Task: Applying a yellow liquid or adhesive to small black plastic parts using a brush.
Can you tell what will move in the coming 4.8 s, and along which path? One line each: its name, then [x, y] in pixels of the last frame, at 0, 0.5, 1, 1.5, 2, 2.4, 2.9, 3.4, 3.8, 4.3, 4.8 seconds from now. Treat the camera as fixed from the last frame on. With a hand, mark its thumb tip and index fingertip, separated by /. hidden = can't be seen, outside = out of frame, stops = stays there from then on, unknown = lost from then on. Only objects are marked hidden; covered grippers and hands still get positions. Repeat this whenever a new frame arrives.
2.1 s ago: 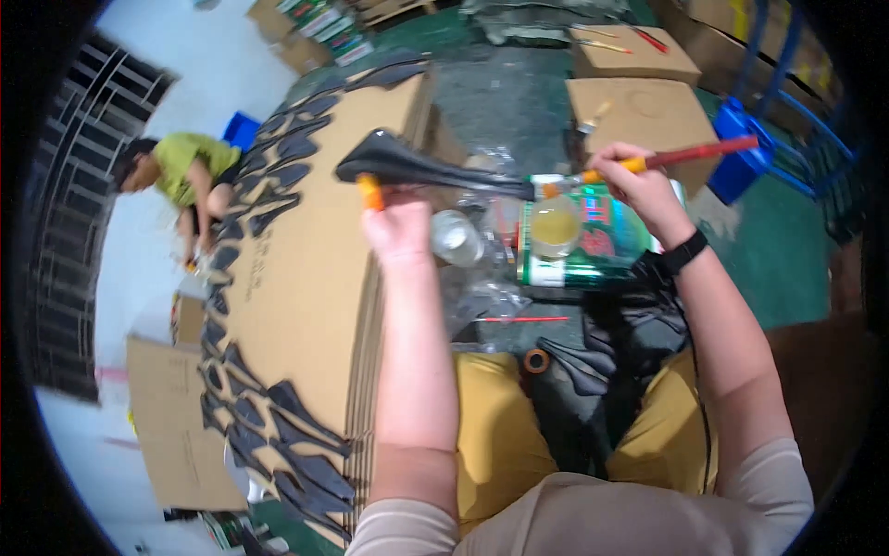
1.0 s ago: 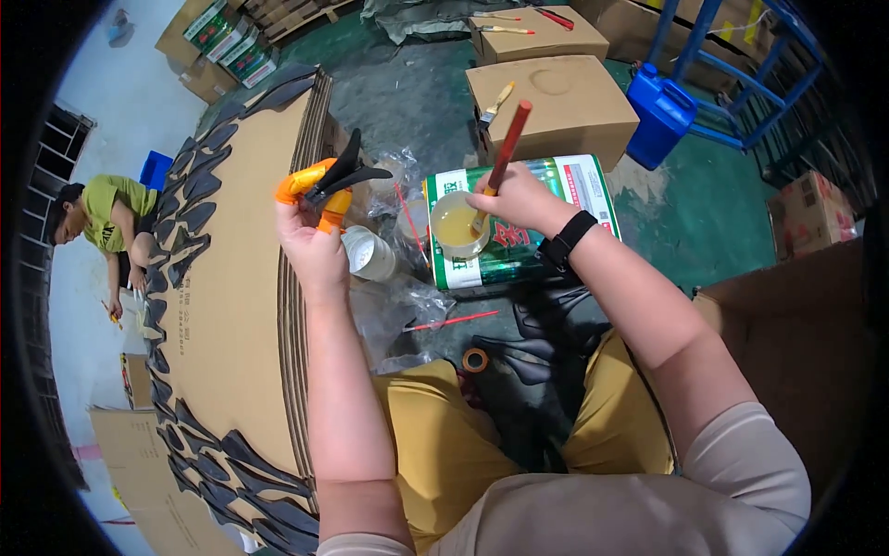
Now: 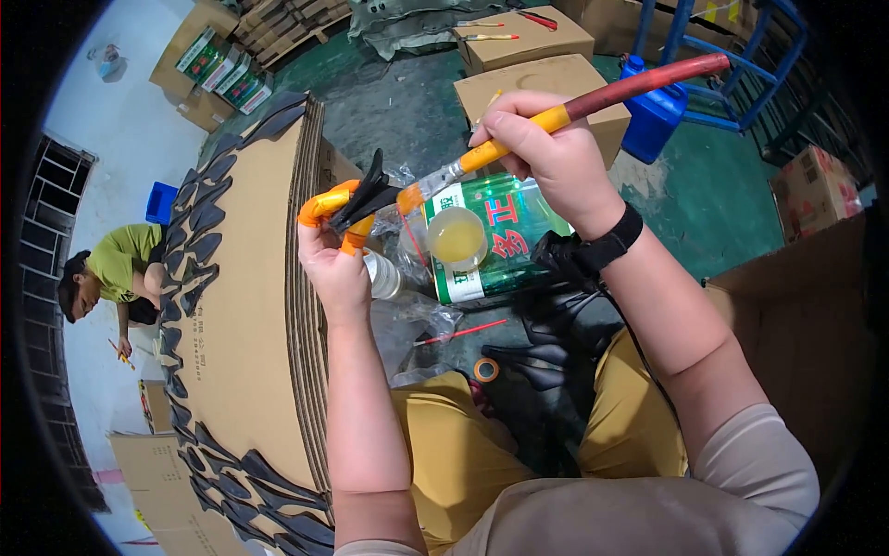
long red and yellow brush: [553, 120] [546, 122] [535, 120] [534, 124] [554, 120] [563, 116] [555, 119] [547, 131] [568, 130] [549, 144] [445, 235]
black V-shaped plastic part: [367, 197] [348, 189] [336, 192] [338, 193] [324, 193] [318, 196] [311, 202] [307, 207] [306, 214] [293, 237] [372, 213]
left hand: [363, 214]/[337, 191] [342, 229]/[307, 198] [312, 245]/[295, 223] [305, 248]/[298, 231] [278, 251]/[281, 226] [272, 250]/[281, 233] [268, 255]/[272, 235] [265, 257]/[268, 236] [263, 263]/[270, 248] [260, 269]/[258, 261] [386, 217]/[318, 198]
right hand: [489, 121]/[479, 141] [490, 119]/[480, 145] [507, 101]/[495, 126] [498, 115]/[487, 136] [524, 106]/[508, 123] [533, 99]/[518, 115] [510, 101]/[496, 127] [483, 119]/[476, 144] [511, 120]/[499, 140] [489, 135]/[478, 150] [393, 229]/[423, 203]

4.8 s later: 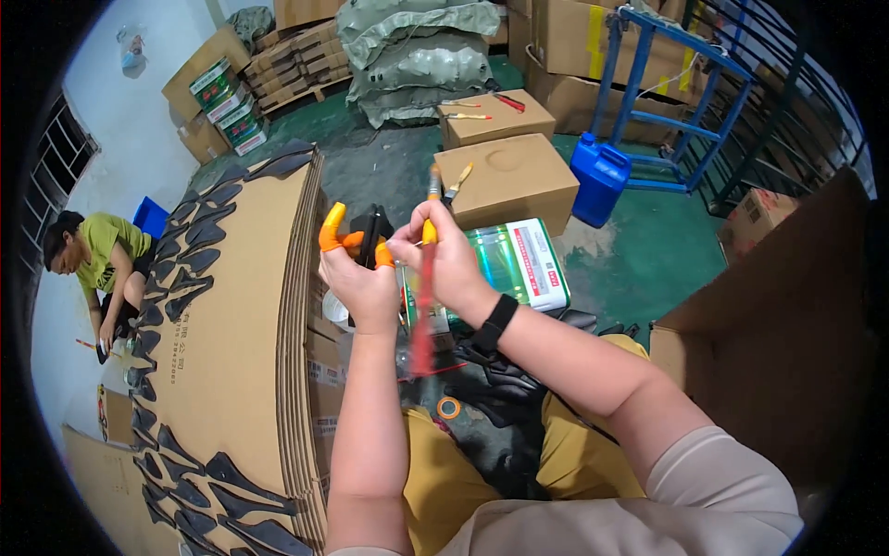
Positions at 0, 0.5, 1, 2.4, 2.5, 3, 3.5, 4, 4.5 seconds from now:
long red and yellow brush: [428, 253] [429, 238] [414, 279] [457, 222] [459, 219] [511, 163] [517, 165] stops
black V-shaped plastic part: [374, 236] [405, 226] [385, 287] [358, 245] [358, 246] [400, 241] [418, 237] [405, 234] [386, 238]
left hand: [383, 242]/[337, 217] [418, 251]/[375, 232] [389, 296]/[334, 224] [338, 261]/[318, 242] [341, 261]/[322, 243] [384, 257]/[371, 236] [396, 252]/[382, 231] [383, 254]/[360, 227] [358, 256]/[334, 234]
right hand: [391, 245]/[414, 229] [406, 237]/[435, 217] [400, 297]/[408, 252] [433, 246]/[438, 247] [439, 242]/[444, 243] [478, 164]/[466, 179] [479, 169]/[470, 183] stops

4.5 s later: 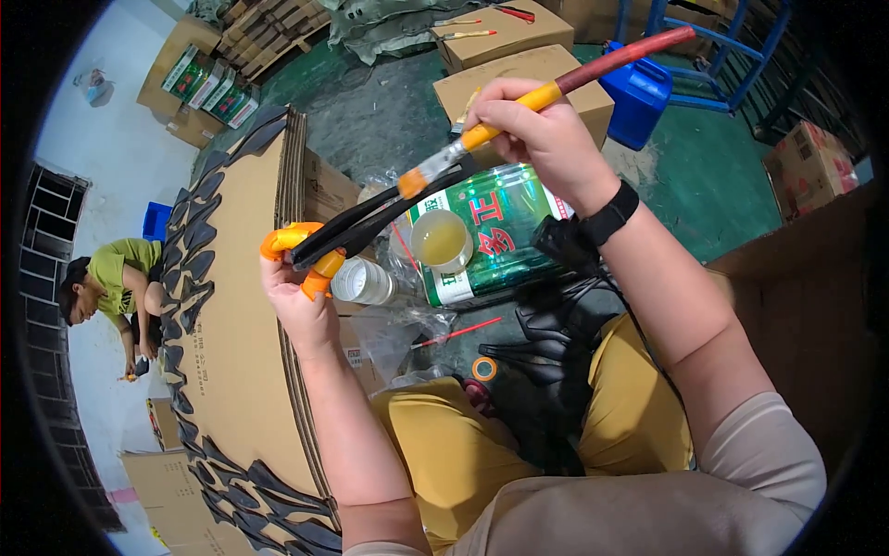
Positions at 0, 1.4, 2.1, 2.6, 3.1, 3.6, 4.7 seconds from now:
long red and yellow brush: [543, 97] [511, 119] [468, 176] [491, 128] [511, 131] [520, 127] [582, 110]
black V-shaped plastic part: [368, 220] [304, 248] [302, 247] [338, 233] [349, 231] [359, 233] [327, 255]
left hand: [335, 253]/[302, 232] [262, 295]/[236, 276] [253, 274]/[239, 256] [278, 254]/[269, 235] [291, 249]/[285, 230] [296, 250]/[290, 229] [259, 279]/[247, 258]
right hand: [483, 110]/[477, 129] [463, 146]/[463, 158] [446, 212]/[451, 209] [427, 152]/[426, 165] [439, 157]/[438, 169] [450, 160]/[450, 171] [536, 123]/[532, 143]

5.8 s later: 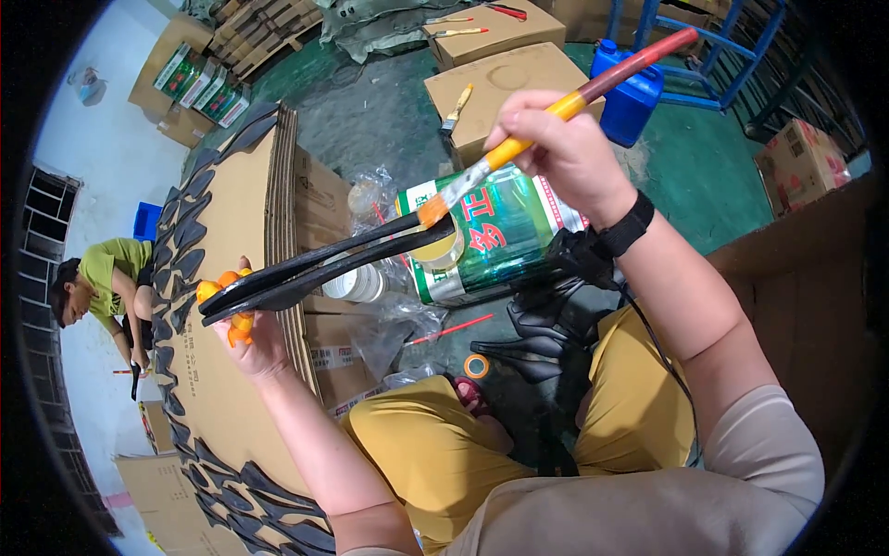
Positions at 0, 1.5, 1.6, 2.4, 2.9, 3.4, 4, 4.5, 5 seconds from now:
long red and yellow brush: [561, 110] [456, 118] [467, 112] [459, 120] [471, 121] [546, 80] [571, 68] [606, 179] [591, 150]
black V-shaped plastic part: [314, 268] [379, 295] [380, 292] [393, 291] [374, 290] [364, 270] [338, 253] [400, 157] [495, 128]
left hand: [235, 324]/[213, 275] [367, 348]/[380, 347] [364, 352]/[379, 350] [371, 352]/[379, 350] [365, 344]/[363, 347] [347, 355]/[319, 350] [307, 332]/[277, 305] [353, 202]/[329, 196] [462, 187]/[419, 156]
right hand: [506, 119]/[502, 141] [427, 133]/[426, 157] [440, 131]/[438, 148] [424, 138]/[424, 164] [432, 151]/[431, 173] [504, 95]/[502, 108] [521, 81]/[518, 91] [553, 133]/[562, 145] [515, 163]/[538, 157]

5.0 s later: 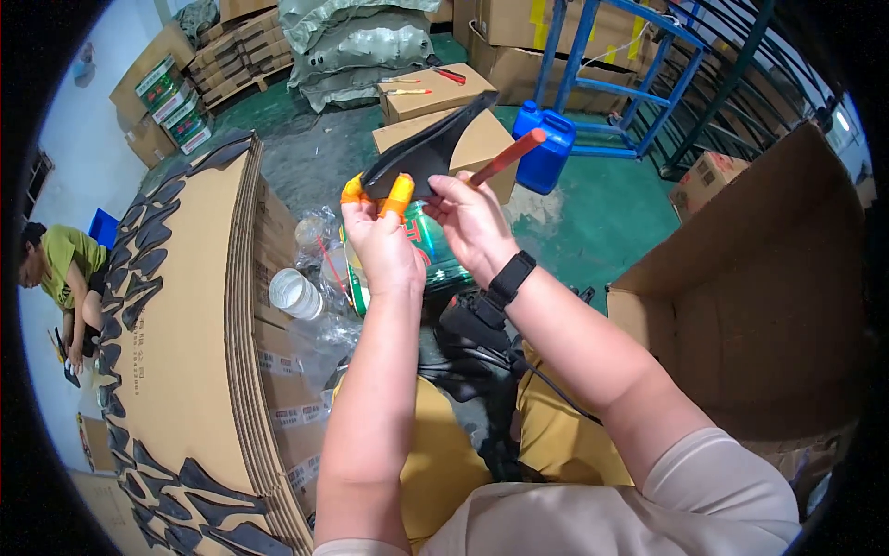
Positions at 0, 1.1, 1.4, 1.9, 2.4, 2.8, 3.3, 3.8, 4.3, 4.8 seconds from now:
long red and yellow brush: [489, 170] [475, 231] [475, 226] [517, 197] [482, 230] [471, 242] [470, 248] [482, 224] [512, 153] [479, 149]
black V-shaped plastic part: [422, 154] [443, 230] [441, 232] [440, 218] [434, 246] stops
left hand: [397, 194]/[368, 171] [408, 276]/[419, 256] [407, 275]/[415, 255] [428, 354]/[434, 337] [430, 358]/[442, 347] [425, 324]/[429, 309] [423, 299]/[425, 287] [418, 301]/[425, 282] [418, 294]/[421, 285] [412, 287]/[412, 279]
right hand: [434, 179]/[451, 177] [470, 232]/[485, 217] [466, 230]/[480, 217] [486, 202]/[502, 187] [465, 240]/[480, 227] [468, 239]/[481, 229] [474, 240]/[475, 231] [475, 222]/[487, 213] [476, 134]/[463, 147] [443, 144]/[430, 151]

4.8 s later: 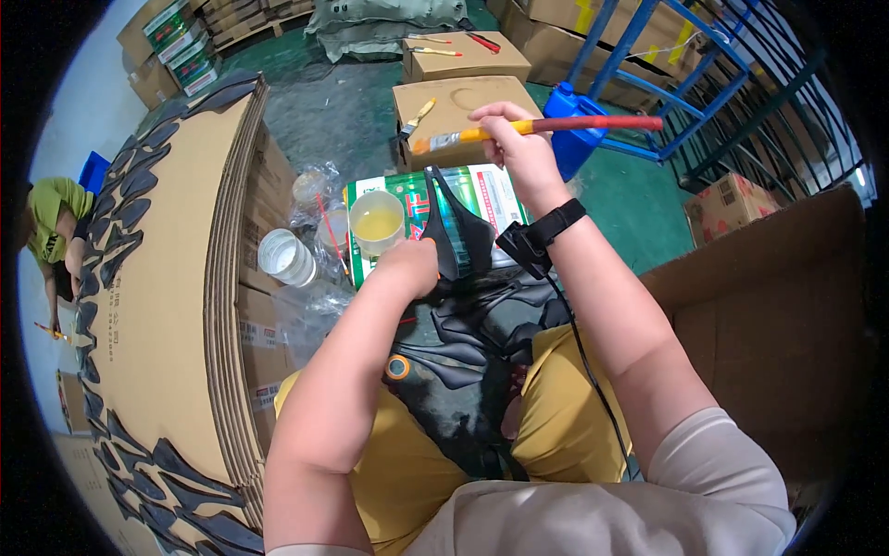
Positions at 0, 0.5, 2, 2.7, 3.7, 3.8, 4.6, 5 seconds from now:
long red and yellow brush: [531, 126] [404, 179] [446, 214] [468, 204] [543, 228] [540, 229] [553, 238] [563, 242]
black V-shaped plastic part: [454, 227] [434, 245] [434, 245] [434, 245] [454, 228] stops
left hand: [423, 265]/[424, 255] [452, 380]/[448, 372] [463, 371]/[477, 343] [462, 378]/[471, 354] [425, 283]/[427, 272] stops
right hand: [490, 113]/[473, 118] [383, 202]/[389, 200] [410, 222]/[404, 218] [465, 188]/[448, 198] [508, 230]/[508, 232] [504, 229]/[504, 230] [519, 236]/[516, 238] [528, 243]/[526, 246]

